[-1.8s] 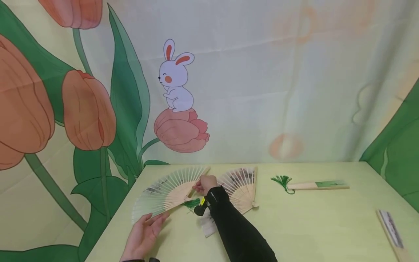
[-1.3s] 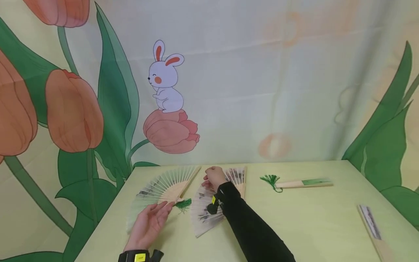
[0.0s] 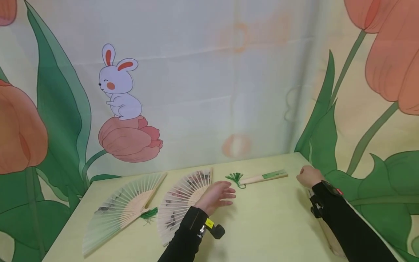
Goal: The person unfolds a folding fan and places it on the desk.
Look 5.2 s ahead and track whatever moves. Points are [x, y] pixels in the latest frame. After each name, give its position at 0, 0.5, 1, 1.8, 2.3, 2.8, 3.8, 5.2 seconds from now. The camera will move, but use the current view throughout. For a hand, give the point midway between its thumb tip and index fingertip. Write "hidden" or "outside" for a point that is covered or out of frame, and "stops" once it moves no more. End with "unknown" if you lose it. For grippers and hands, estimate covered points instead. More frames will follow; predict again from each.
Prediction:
white folding fan with red blossoms: [325, 229] [325, 229] [308, 214] [252, 199] [227, 186] [209, 179] [204, 178] [201, 166]
left hand: [229, 182] [257, 194] [278, 205] [254, 193] [233, 182] [215, 176] [209, 180] [201, 177]

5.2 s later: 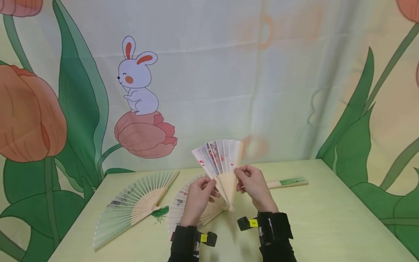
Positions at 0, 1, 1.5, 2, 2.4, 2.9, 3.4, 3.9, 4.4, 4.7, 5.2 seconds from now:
white folding fan with red blossoms: [222, 168] [222, 168] [223, 167] [223, 166] [222, 166] [222, 165] [221, 164] [221, 163] [220, 162] stops
left hand: [216, 179] [212, 179] [210, 180] [208, 179] [207, 179] [205, 179] [203, 178] [202, 178] [201, 178] stops
right hand: [233, 170] [240, 169] [241, 169] [243, 168] [243, 168] [244, 167] [245, 166] [247, 166] stops

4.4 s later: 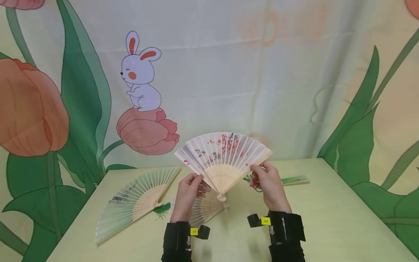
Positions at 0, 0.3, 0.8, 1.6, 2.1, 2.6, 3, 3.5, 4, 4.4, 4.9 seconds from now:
left hand: [203, 175] [203, 174] [201, 174] [199, 174] [197, 173] [194, 172] stops
right hand: [249, 163] [251, 162] [251, 163] [254, 163] [257, 163] [261, 162] [266, 160] [266, 160] [265, 162] [267, 161] [269, 161]

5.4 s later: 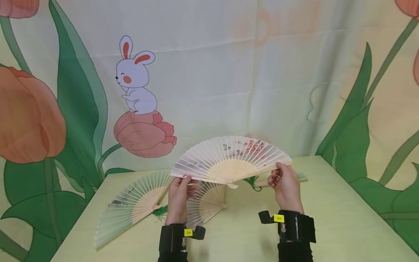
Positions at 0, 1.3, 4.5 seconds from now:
white folding fan with red blossoms: [231, 159] [302, 191] [314, 218]
left hand: [192, 174] [241, 196] unknown
right hand: [275, 161] [337, 188] [315, 177]

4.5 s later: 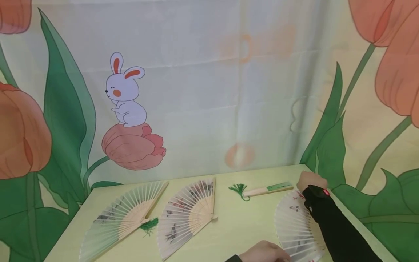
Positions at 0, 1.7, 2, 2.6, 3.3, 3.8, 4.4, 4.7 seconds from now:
white folding fan with red blossoms: [298, 222] [297, 231] stops
bright green folding fan with tassel: [268, 189] [263, 193] [260, 192] [249, 190] [234, 180] [224, 188] stops
right hand: [300, 183] [260, 191] [258, 192] [248, 178] [233, 179] [222, 185] stops

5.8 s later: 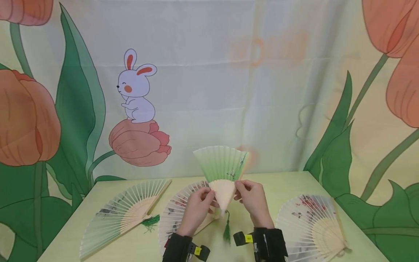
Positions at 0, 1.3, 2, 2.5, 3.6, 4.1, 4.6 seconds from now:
bright green folding fan with tassel: [222, 174] [222, 166] [222, 163] [225, 162] [235, 162] [246, 164] [249, 181]
left hand: [215, 191] [215, 189] [214, 186] [216, 186] [210, 184] [197, 182] [222, 222]
right hand: [234, 181] [246, 176] [250, 175] [255, 175] [266, 176] [272, 176] [275, 172]

